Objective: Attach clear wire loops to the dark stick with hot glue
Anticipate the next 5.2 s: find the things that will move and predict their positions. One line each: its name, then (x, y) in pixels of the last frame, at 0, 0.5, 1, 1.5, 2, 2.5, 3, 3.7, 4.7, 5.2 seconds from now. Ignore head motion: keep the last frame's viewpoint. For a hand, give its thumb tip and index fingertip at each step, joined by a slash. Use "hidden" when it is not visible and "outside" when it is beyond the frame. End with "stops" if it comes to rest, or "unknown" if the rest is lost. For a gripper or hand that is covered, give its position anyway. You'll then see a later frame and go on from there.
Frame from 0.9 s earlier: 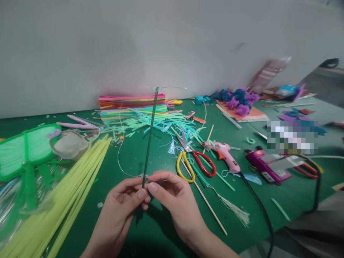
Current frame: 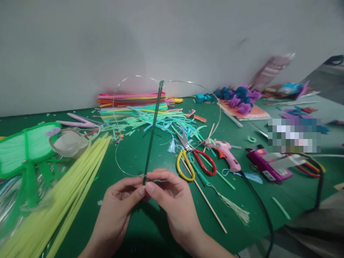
dark stick with clear wire loops: (152, 136) (155, 137) (155, 138) (163, 137) (149, 140) (153, 153) (165, 168) (163, 164) (158, 157) (156, 156)
left hand: (148, 187)/(142, 180) (148, 187)/(144, 181) (149, 187)/(143, 182) (149, 188)/(143, 185) (141, 181)/(139, 181) (139, 185)/(135, 185) (139, 188)/(133, 187) (140, 187)/(139, 172) (140, 184)/(139, 173) (138, 183)/(138, 169)
right hand: (146, 186)/(149, 177) (150, 182)/(150, 179) (151, 182)/(150, 178) (148, 186)/(150, 179) (150, 194)/(144, 175) (205, 158)/(197, 146) (224, 127)/(201, 126) (203, 128)/(190, 125) (167, 182)/(162, 170) (162, 195)/(147, 195)

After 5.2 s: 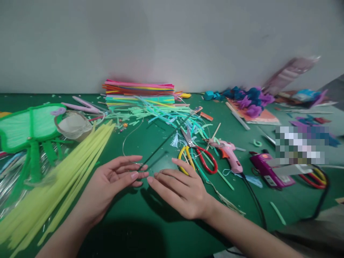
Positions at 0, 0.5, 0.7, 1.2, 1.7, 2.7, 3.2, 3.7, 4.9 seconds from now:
right hand: (162, 185)/(148, 184) (161, 184)/(149, 181) (161, 182)/(150, 178) (161, 183)/(151, 177) (161, 184)/(152, 178) stops

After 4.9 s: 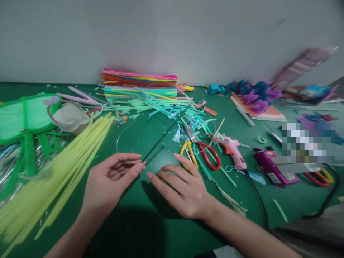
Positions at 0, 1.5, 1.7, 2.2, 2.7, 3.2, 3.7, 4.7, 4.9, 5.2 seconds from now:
left hand: (143, 164)/(139, 158) (141, 164)/(140, 165) (143, 163)/(141, 165) (142, 163)/(140, 165) (142, 162)/(140, 164) (142, 163)/(140, 165) (141, 163)/(139, 164) (137, 161)/(140, 161) (140, 162)/(139, 165) (141, 162)/(139, 166)

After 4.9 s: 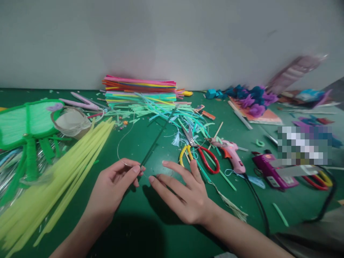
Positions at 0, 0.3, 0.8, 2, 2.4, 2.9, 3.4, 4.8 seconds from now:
dark stick with clear wire loops: (154, 145) (154, 144) (155, 143) (142, 148) (142, 146) (138, 143) (142, 142) (146, 155)
left hand: (140, 167)/(139, 169) (141, 166)/(139, 170) (140, 167)/(138, 168) (140, 170)/(138, 166) (141, 171)/(138, 169) (135, 165)/(134, 161) (138, 166)/(135, 164) (140, 169)/(136, 170)
right hand: (161, 187)/(153, 180) (162, 188)/(152, 181) (163, 187)/(153, 180) (149, 172)/(143, 169) (150, 171)/(143, 169) (147, 173)/(143, 159) (140, 181)/(138, 164) (138, 162)/(140, 168)

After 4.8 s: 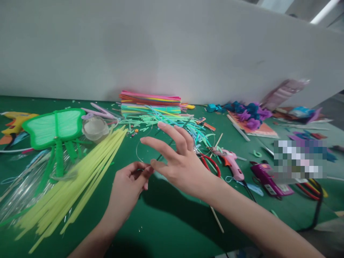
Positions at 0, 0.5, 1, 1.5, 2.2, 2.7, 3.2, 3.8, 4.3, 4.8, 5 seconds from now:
dark stick with clear wire loops: (159, 158) (153, 136) (154, 131) (156, 130) (150, 139) (150, 145) (150, 140) (150, 134) (149, 136) (149, 146) (151, 147)
left hand: (155, 169)/(150, 171) (148, 162)/(147, 157) (150, 162)/(145, 158) (158, 171)/(151, 171) (153, 165)/(150, 165) (157, 167)/(152, 172) (152, 163)/(154, 168) (153, 167)/(151, 165) (156, 168)/(154, 169) (129, 150)/(120, 129) (133, 152)/(116, 128)
right hand: (155, 162)/(156, 167) (183, 142)/(174, 136) (181, 159)/(189, 143) (160, 165)/(158, 165) (160, 168)/(159, 171) (160, 169)/(161, 173) (161, 167)/(161, 171) (161, 169)/(162, 174) (161, 168)/(161, 174) (156, 166)/(158, 173) (157, 166)/(159, 174)

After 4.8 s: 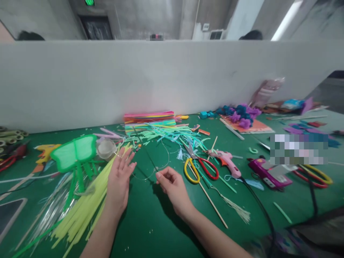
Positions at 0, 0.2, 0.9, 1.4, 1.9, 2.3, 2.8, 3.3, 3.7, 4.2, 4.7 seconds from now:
dark stick with clear wire loops: (149, 157) (150, 157) (148, 154) (147, 153) (155, 163) (160, 163) (169, 167) (170, 168) (170, 168) (169, 163) (162, 149)
left hand: (134, 161)/(125, 147) (137, 163)/(123, 146) (130, 160)/(123, 146) (151, 168)/(147, 158) (158, 176)/(156, 169) (162, 181)/(160, 174) (162, 187)/(161, 181) (159, 187)/(157, 182) (159, 190)/(159, 181) (157, 176)/(158, 184) (154, 171)/(155, 174)
right hand: (156, 172)/(159, 178) (156, 171)/(160, 179) (155, 171)/(159, 178) (151, 173)/(152, 178) (194, 130)/(182, 135) (191, 129)/(182, 138) (189, 133)/(184, 143) (193, 137)/(189, 147) (197, 137)/(197, 144) (196, 127)/(194, 133) unknown

